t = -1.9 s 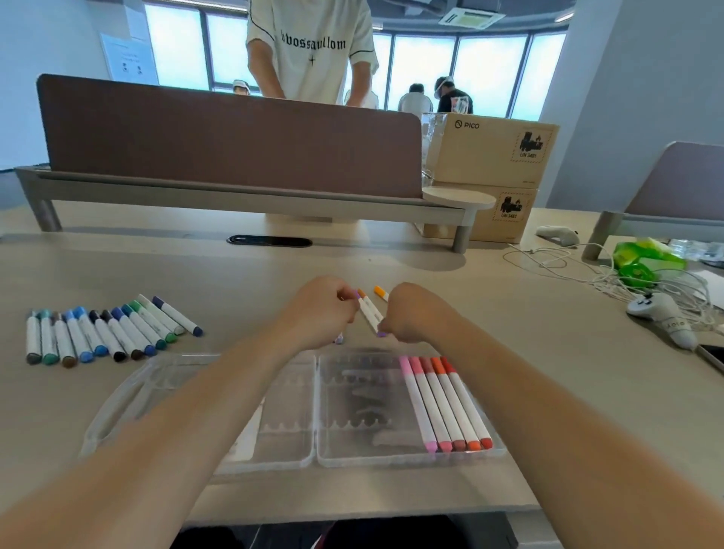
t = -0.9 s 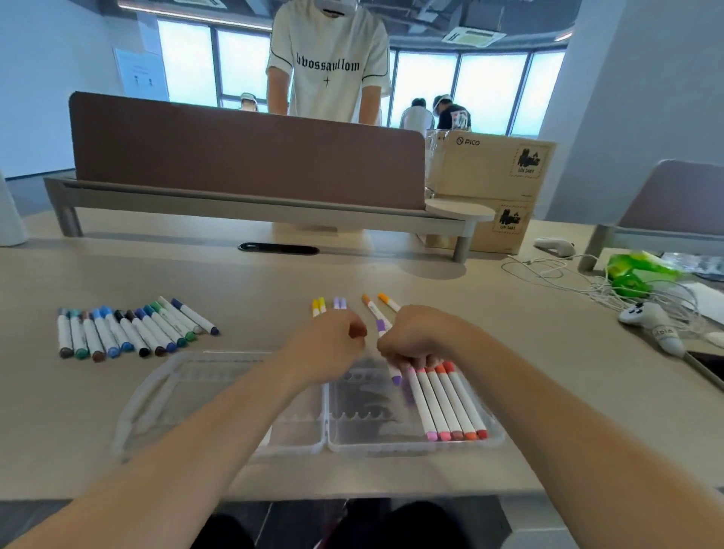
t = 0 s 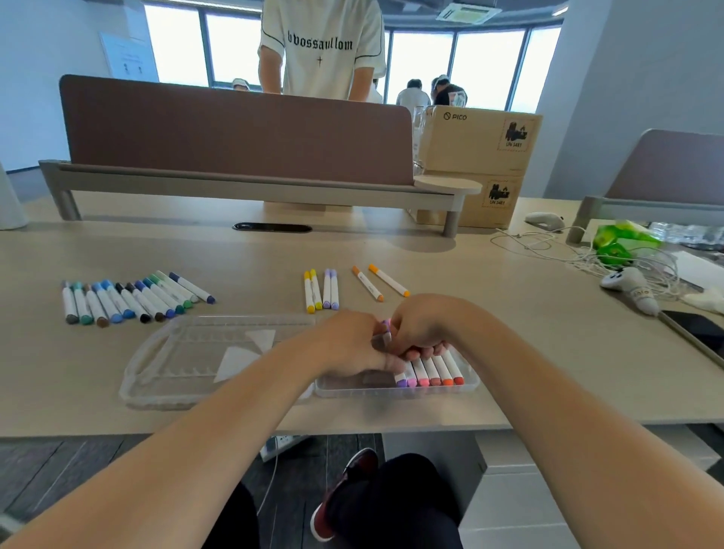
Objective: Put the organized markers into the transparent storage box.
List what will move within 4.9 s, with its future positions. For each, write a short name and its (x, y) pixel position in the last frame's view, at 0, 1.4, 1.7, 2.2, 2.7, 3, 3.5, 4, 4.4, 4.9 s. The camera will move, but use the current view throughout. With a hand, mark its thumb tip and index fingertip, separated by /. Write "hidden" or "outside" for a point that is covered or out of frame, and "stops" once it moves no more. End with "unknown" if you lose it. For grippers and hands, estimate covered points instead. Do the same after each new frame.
light purple-capped marker: (327, 289) (327, 289) (326, 288) (373, 324) (386, 354) (383, 357) (385, 363) stops
lavender-blue-capped marker: (335, 289) (335, 289) (335, 289) (335, 289) (335, 289) (335, 289) (335, 289) (337, 289) (358, 321) (371, 353)
left hand: (406, 366)/(388, 350) (297, 266)/(303, 276) (300, 272)/(303, 284) (357, 315)/(360, 299) (396, 371)/(387, 359) (398, 379)/(380, 361) (328, 278)/(331, 294) (309, 271)/(316, 283) (334, 308)/(339, 294) (383, 372)/(374, 356)
right hand: (391, 346)/(408, 354) (329, 278)/(331, 284) (319, 283)/(331, 297) (380, 317)/(390, 328) (383, 348)/(405, 358) (384, 351)/(406, 355) (359, 306)/(379, 309) (341, 299)/(349, 298) (362, 318)/(372, 334) (367, 348)/(395, 360)

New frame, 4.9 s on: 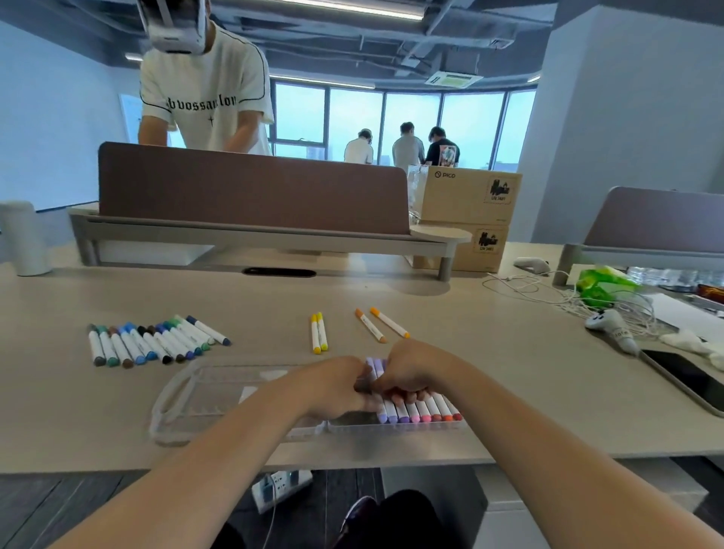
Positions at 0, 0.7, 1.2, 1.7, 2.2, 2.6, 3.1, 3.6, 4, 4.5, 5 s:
brownish-orange-capped marker: (370, 326) (370, 326) (370, 326) (368, 332) (366, 398) stops
orange-capped marker: (390, 323) (390, 323) (390, 323) (390, 323) (390, 323) (390, 323) (390, 323) (390, 323) (388, 322) (362, 349) (356, 394)
left hand: (389, 409)/(380, 394) (386, 403)/(370, 380) (359, 315)/(356, 326) (350, 325)/(353, 327) (347, 385)/(348, 390) (385, 414)/(374, 392) (389, 421)/(360, 400) (371, 330)/(368, 332) (381, 319)/(381, 323) (344, 342)/(348, 330) (357, 391)/(345, 398)
right hand: (374, 387)/(400, 397) (378, 391)/(397, 386) (376, 321)/(387, 322) (369, 332)/(376, 340) (366, 380)/(384, 394) (367, 382)/(385, 391) (364, 383)/(383, 386) (385, 339)/(392, 345) (399, 326)/(403, 324) (373, 354)/(378, 359) (361, 381)/(381, 394)

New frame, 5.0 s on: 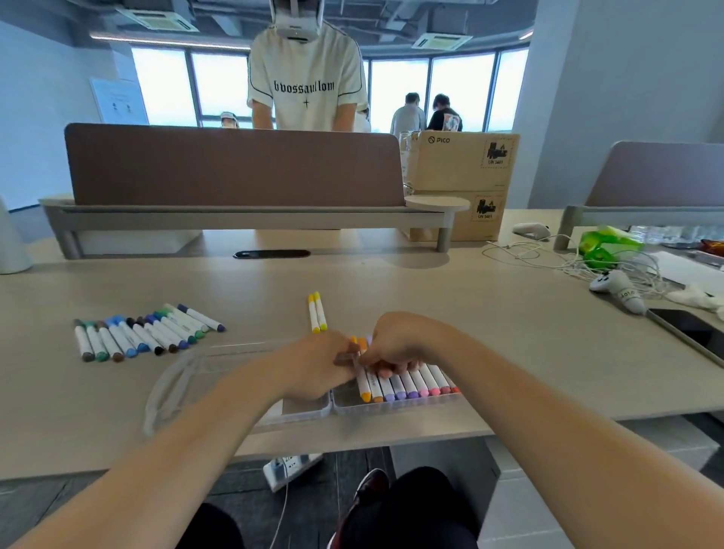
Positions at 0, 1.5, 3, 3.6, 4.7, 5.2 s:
golden yellow-capped marker: (312, 314) (319, 327) (351, 379) stops
lemon yellow-capped marker: (320, 311) (320, 311) (320, 311) (320, 308) (336, 387) (325, 384)
left hand: (360, 370)/(348, 378) (283, 296)/(289, 302) (354, 354)/(346, 343) (303, 304)/(311, 302) (352, 380)/(343, 369) (340, 380)/(331, 360)
right hand: (364, 359)/(386, 371) (309, 312)/(310, 314) (354, 362)/(372, 365) (320, 318)/(330, 317) (350, 364)/(363, 371) (331, 366)/(347, 372)

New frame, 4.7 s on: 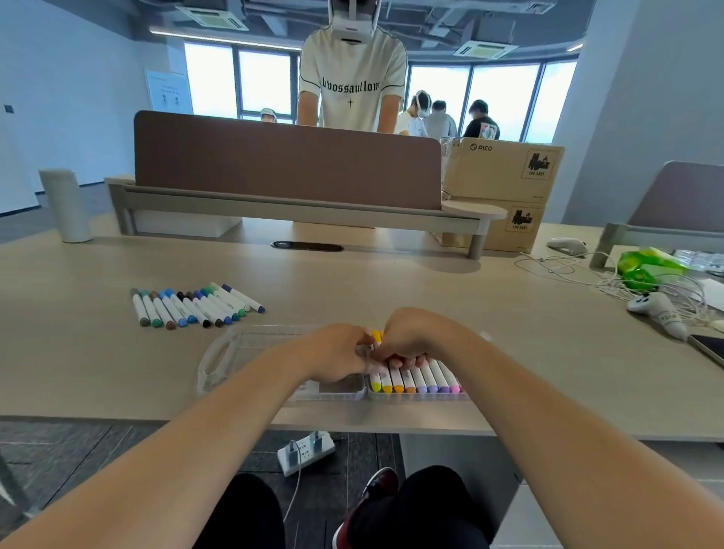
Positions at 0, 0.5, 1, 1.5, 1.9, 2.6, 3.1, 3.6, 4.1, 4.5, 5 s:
lemon yellow-capped marker: (373, 371) (363, 368) (317, 355) (290, 349) stops
dark teal-capped marker: (218, 306) (218, 306) hidden hidden hidden hidden hidden (233, 311) (251, 307) (282, 350) (284, 351)
left hand: (385, 369)/(375, 358) (374, 368)/(364, 349) (326, 355)/(315, 341) (246, 293)/(249, 294) (160, 265)/(173, 273) (163, 278)/(174, 284) (178, 283)/(187, 288) (187, 279)/(196, 289) (218, 296)/(224, 298) (263, 333)/(283, 319) (294, 362)/(292, 338)
right hand: (384, 354)/(398, 361) (366, 353)/(381, 360) (322, 342)/(333, 348) (265, 313)/(281, 318) (209, 303)/(219, 305) (212, 300)/(222, 295) (219, 301)/(223, 297) (224, 298)/(227, 295) (247, 304)/(256, 309) (286, 342)/(292, 347) (282, 336)/(298, 343)

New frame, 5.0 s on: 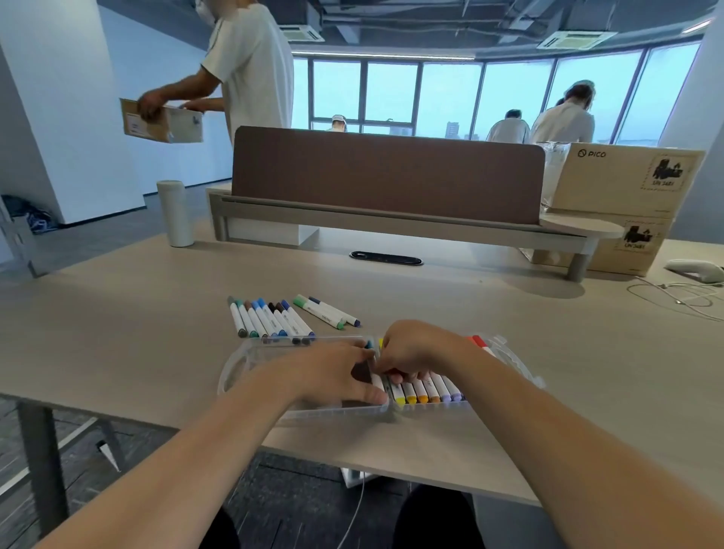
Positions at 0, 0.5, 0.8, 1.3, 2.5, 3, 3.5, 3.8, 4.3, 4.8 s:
teal-capped marker: (247, 318) (247, 318) (247, 318) (247, 318) (337, 348) (363, 375) (368, 375) stops
left hand: (394, 398)/(384, 365) (393, 398)/(377, 368) (362, 339)/(360, 325) (239, 284)/(251, 293) (326, 343)/(336, 331) (365, 373)/(366, 370) (383, 388)/(365, 364) (341, 324)/(342, 320) (293, 288)/(301, 296) (310, 305)/(315, 306)
right hand: (376, 364)/(396, 375) (376, 368)/(394, 374) (364, 343)/(382, 356) (263, 314)/(273, 314) (337, 346)/(347, 357) (366, 367)/(383, 378) (363, 372)/(379, 377) (352, 330)/(372, 343) (319, 314)/(324, 310) (318, 316)/(332, 324)

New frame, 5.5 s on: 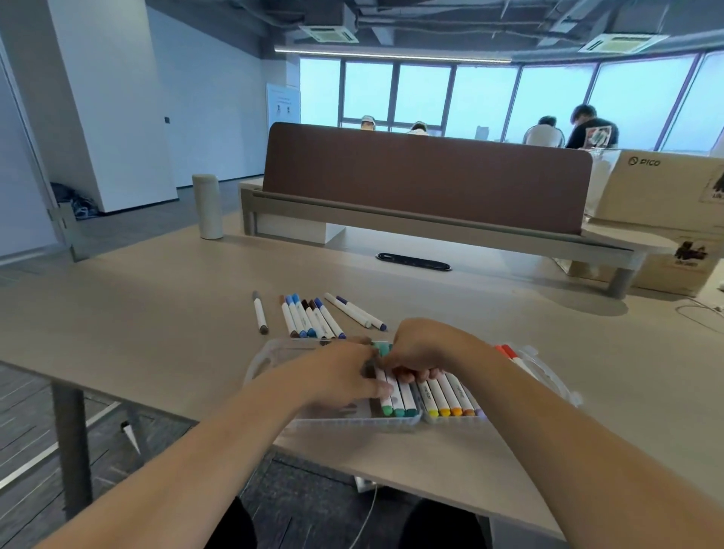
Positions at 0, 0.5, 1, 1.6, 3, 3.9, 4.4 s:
navy-capped marker: (362, 314) (362, 314) (362, 314) (369, 307) (375, 389) stops
royal blue-capped marker: (330, 318) (330, 318) (330, 318) (330, 318) hidden (329, 309) (355, 384)
left hand: (395, 382)/(387, 368) (392, 383)/(380, 371) (344, 295)/(356, 299) (335, 296)/(346, 297) (342, 321)/(345, 329) (299, 294)/(306, 307) (346, 355)/(362, 342)
right hand: (379, 359)/(406, 375) (382, 364)/(402, 369) (377, 310)/(380, 310) (361, 303)/(374, 305) (354, 337)/(373, 349) (332, 311)/(344, 310) (356, 368)/(368, 384)

